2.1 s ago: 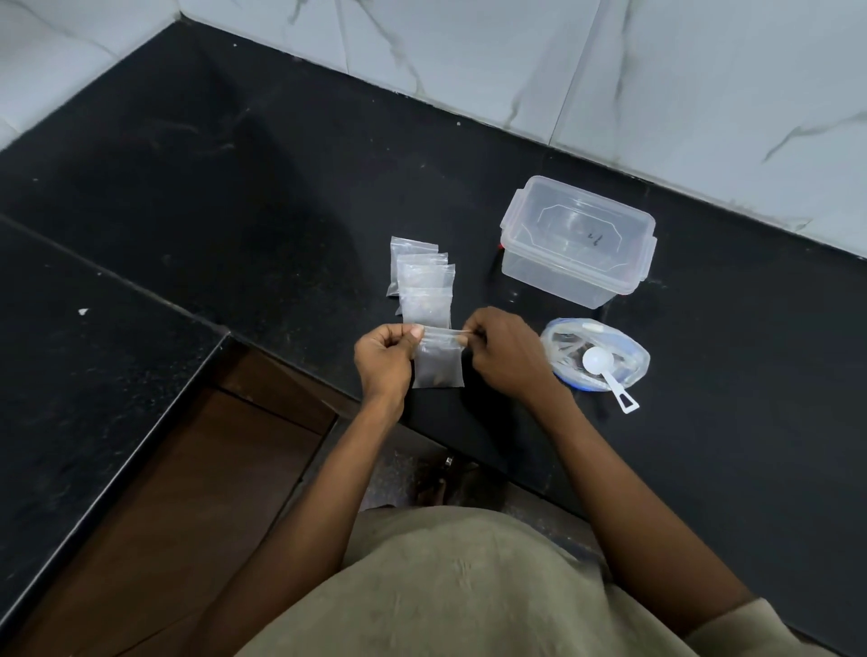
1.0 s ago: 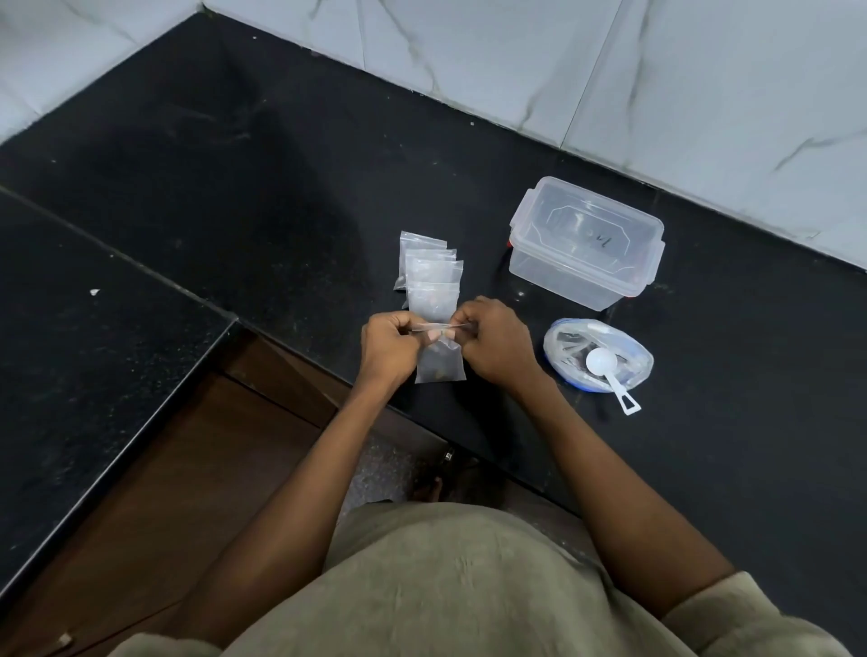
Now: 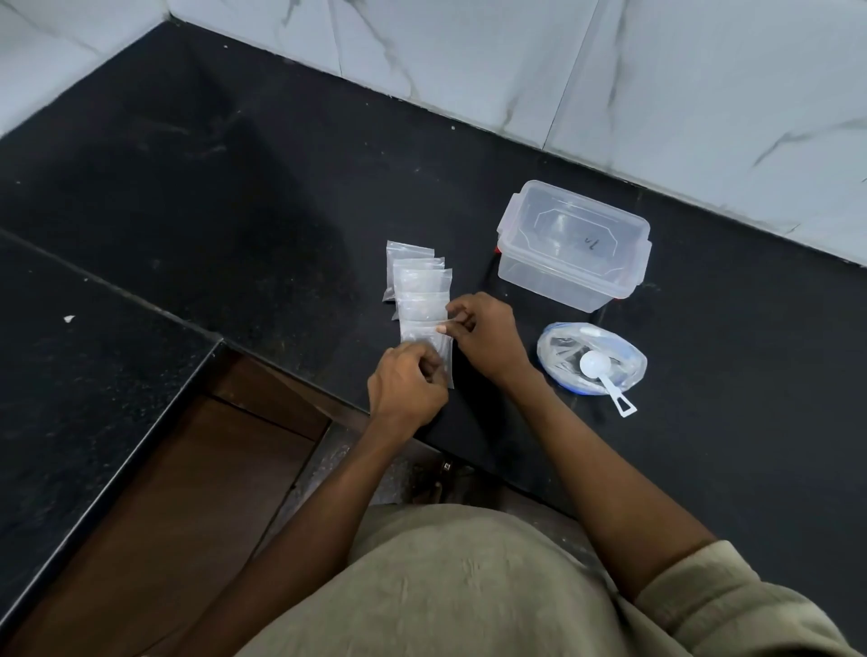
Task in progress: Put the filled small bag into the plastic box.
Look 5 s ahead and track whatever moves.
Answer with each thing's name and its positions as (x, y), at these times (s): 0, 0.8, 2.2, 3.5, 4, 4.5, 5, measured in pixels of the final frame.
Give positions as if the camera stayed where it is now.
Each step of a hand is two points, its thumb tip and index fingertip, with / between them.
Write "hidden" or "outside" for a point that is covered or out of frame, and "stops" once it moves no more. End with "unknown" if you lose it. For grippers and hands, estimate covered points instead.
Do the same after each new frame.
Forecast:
small filled zip bag: (427, 341) (435, 357) stops
large bag with blue zipper: (591, 358) (599, 365) (602, 390) (624, 390) (614, 407) (623, 411) (632, 425)
white plastic scoop: (604, 378) (612, 376) (693, 322) (702, 328) stops
left hand: (435, 371)/(434, 368) (581, 361)/(558, 341) (567, 376)/(569, 372) (572, 387)/(585, 380) (575, 388)/(590, 384) (602, 412)/(611, 399) (595, 393)/(624, 392)
right hand: (441, 328)/(450, 314) (625, 388)/(646, 380) (655, 348)/(672, 332) (675, 409)/(688, 397) (636, 402)/(641, 396) (631, 416)/(640, 395) (664, 425)/(673, 426)

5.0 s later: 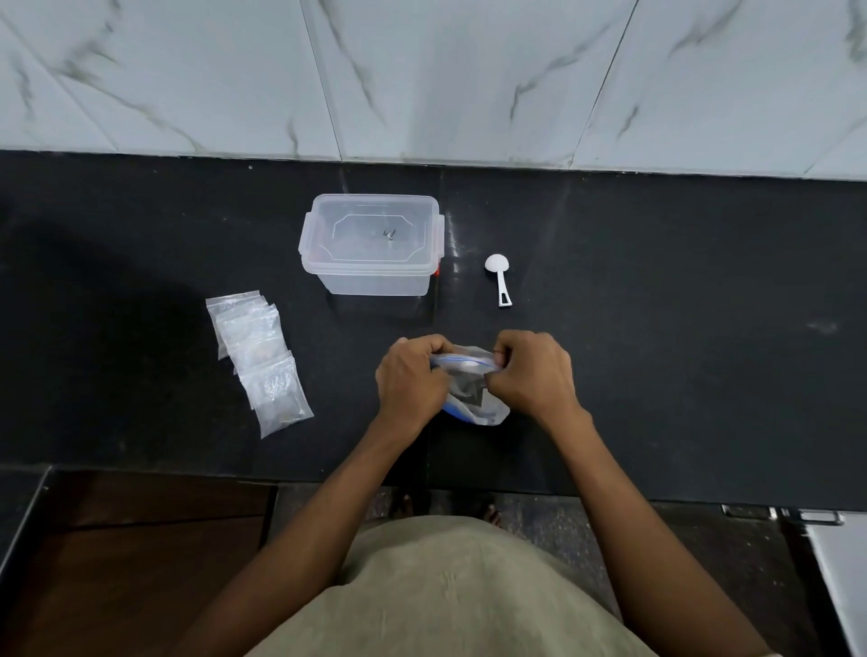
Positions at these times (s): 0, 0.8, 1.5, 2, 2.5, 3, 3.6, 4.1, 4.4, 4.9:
large bag with blue zipper: (471, 385) (481, 375) (463, 390) (460, 392) (458, 358) (482, 332) (483, 327) (488, 333) (488, 346) (478, 344)
left hand: (431, 369)/(455, 358) (467, 367)/(477, 351) (418, 319)/(429, 336) (427, 321)/(430, 324) (385, 312)/(394, 322) (423, 332)/(402, 334) (444, 369)/(440, 366) (404, 373)/(416, 370) (411, 397)/(415, 384) (472, 355)/(464, 327)
right hand: (500, 373)/(504, 371) (542, 364)/(537, 352) (525, 357)/(531, 357) (508, 354)/(528, 358) (527, 346)/(549, 334) (505, 352)/(519, 346) (494, 362)/(511, 346) (552, 386)/(561, 365) (557, 404)/(563, 374) (477, 352)/(487, 318)

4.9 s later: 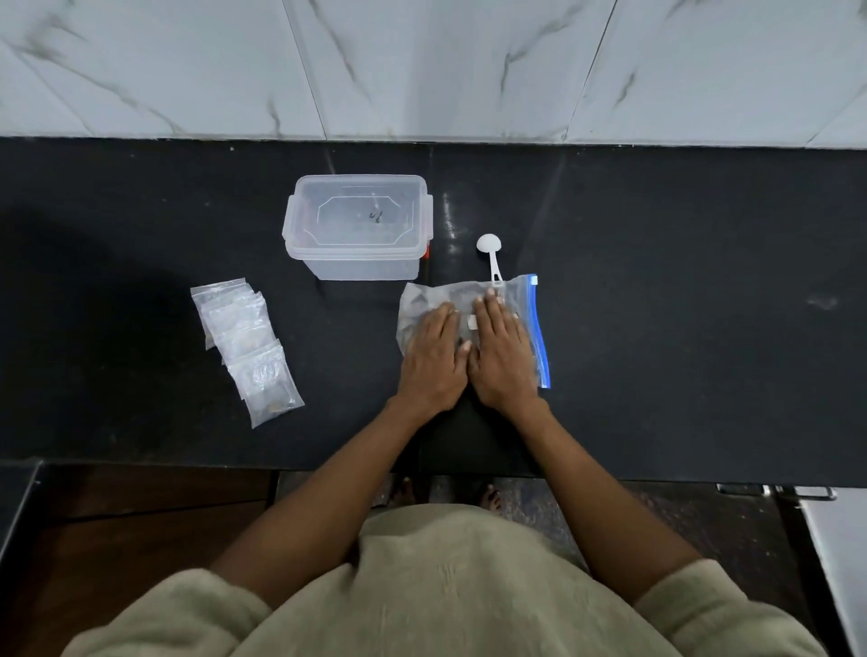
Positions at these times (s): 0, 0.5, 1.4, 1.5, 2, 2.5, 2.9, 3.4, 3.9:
large bag with blue zipper: (470, 329) (467, 332) (470, 330) (471, 331) (470, 330) (473, 330) (471, 335) (486, 339) (498, 345)
left hand: (464, 340)/(456, 311) (401, 347)/(393, 322) (438, 361)/(412, 339) (433, 364)/(414, 340) (428, 365)/(407, 340) (445, 331)/(435, 299) (418, 341)/(408, 293) (459, 350)/(457, 312) (487, 343)/(491, 310)
right hand: (469, 337)/(480, 302) (474, 336)/(507, 297) (476, 335)/(510, 296) (475, 335)/(511, 296) (475, 335)/(510, 296) (475, 339)/(510, 298) (477, 346)/(514, 301) (465, 350)/(484, 304) (556, 317)/(555, 310)

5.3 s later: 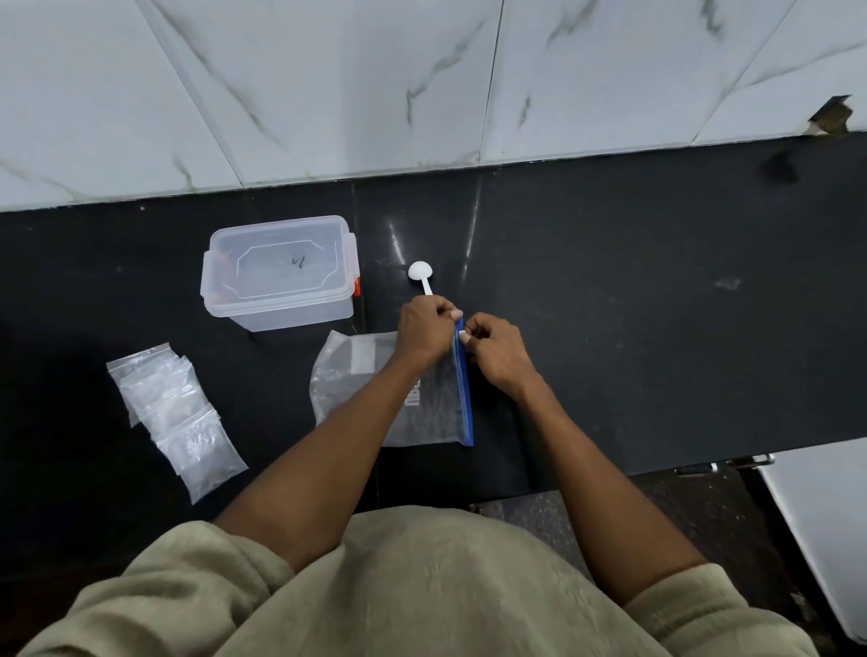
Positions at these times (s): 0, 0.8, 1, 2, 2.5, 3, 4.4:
large bag with blue zipper: (396, 389) (378, 375) (378, 381) (391, 366) (392, 394) (387, 395) (402, 369)
left hand: (453, 311)/(455, 318) (392, 292)/(395, 293) (380, 295)/(384, 294) (373, 343)/(402, 347) (381, 375)/(397, 376) (383, 369)/(398, 370) (396, 406)/(385, 353)
right hand: (463, 335)/(465, 344) (454, 373)/(459, 392) (462, 380)/(467, 401) (383, 428)/(382, 405) (432, 376)/(431, 332) (430, 390)/(434, 390) (436, 392)/(430, 329)

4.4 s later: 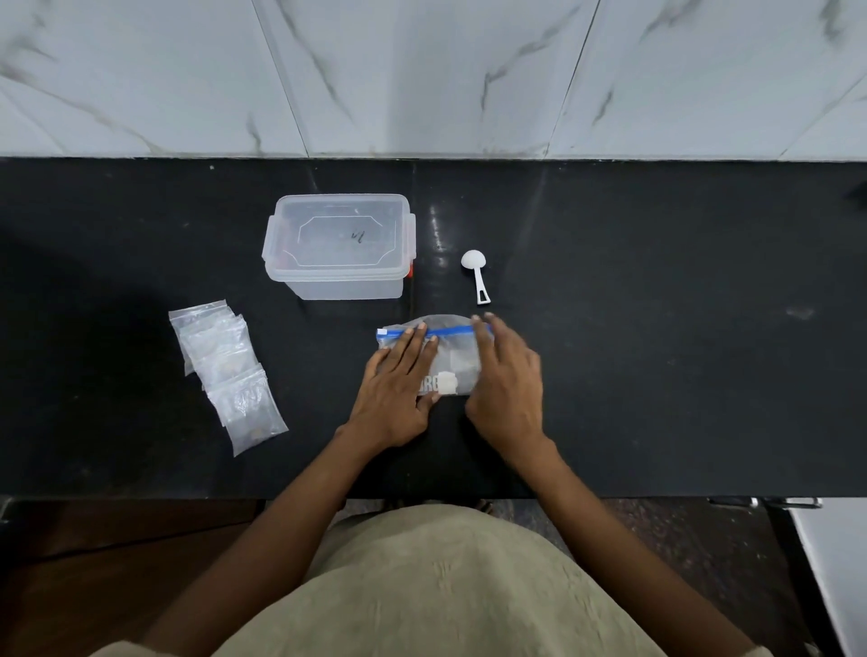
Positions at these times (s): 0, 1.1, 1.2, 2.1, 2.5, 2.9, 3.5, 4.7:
large bag with blue zipper: (444, 356) (485, 372) (512, 365) (524, 272) (519, 271) (528, 272) stops
clear plastic box lid: (339, 236) (339, 236) (339, 236) (339, 236) (339, 236) (340, 237) (340, 265) (295, 272)
clear plastic box with red latches: (341, 259) (341, 259) (341, 259) (341, 259) (341, 259) (347, 260) (337, 286) (298, 268)
left hand: (436, 391)/(429, 337) (435, 364)/(428, 348) (465, 357)/(454, 339) (506, 315)/(499, 279) (491, 313)/(488, 271) (340, 266)/(336, 232) (255, 256)/(268, 252) (268, 261)/(270, 249)
right hand: (478, 383)/(481, 320) (540, 364)/(549, 343) (567, 358)/(577, 340) (551, 290)/(569, 257) (525, 290)/(536, 251) (405, 251)/(424, 237) (393, 280)/(414, 261) (345, 236)/(323, 210)

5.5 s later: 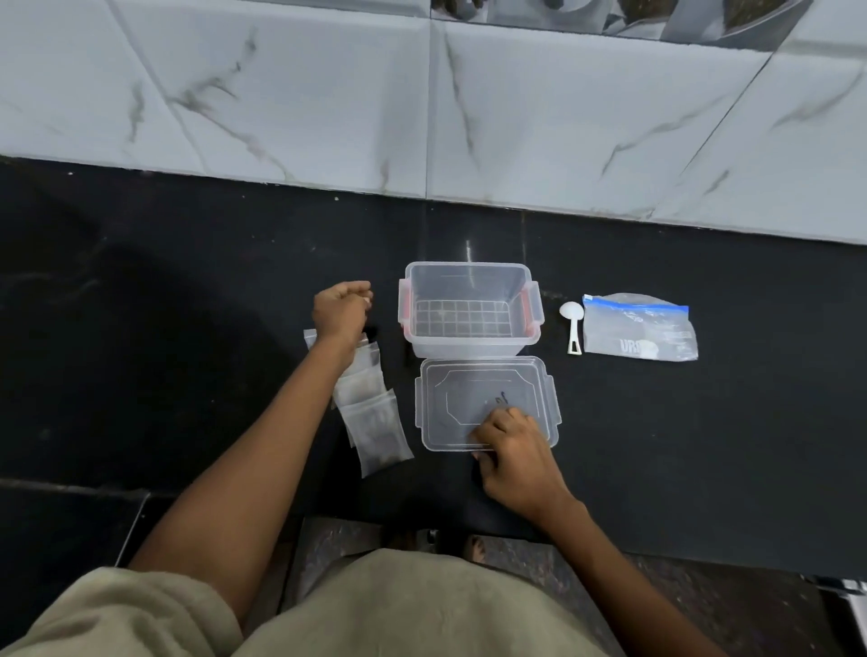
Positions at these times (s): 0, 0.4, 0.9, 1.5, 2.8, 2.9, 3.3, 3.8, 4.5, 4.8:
small filled zip bag: (377, 433) (374, 434) (374, 433) (375, 405) (482, 311) (498, 296) (503, 287) (498, 290) (482, 307) (473, 306)
bunch of small filled bags: (356, 370) (344, 360) (344, 360) (356, 363) (403, 332) (420, 306) (456, 298) (461, 315) (446, 308) (443, 303)
left hand: (357, 307)/(368, 287) (322, 341)/(292, 324) (335, 365)/(325, 354) (338, 355)/(349, 365) (382, 320)/(390, 323) (398, 291)/(405, 298) (444, 286)/(441, 293) (439, 309)/(446, 277) (465, 320)/(444, 327) (460, 320)/(447, 323)
right hand: (490, 457)/(476, 447) (380, 417)/(386, 382) (374, 403)/(377, 385) (376, 373)/(383, 370) (502, 287)/(500, 307) (519, 271)/(516, 288) (523, 264)/(523, 278) (519, 265)/(523, 278) (499, 291)/(509, 277) (493, 302)/(502, 271)

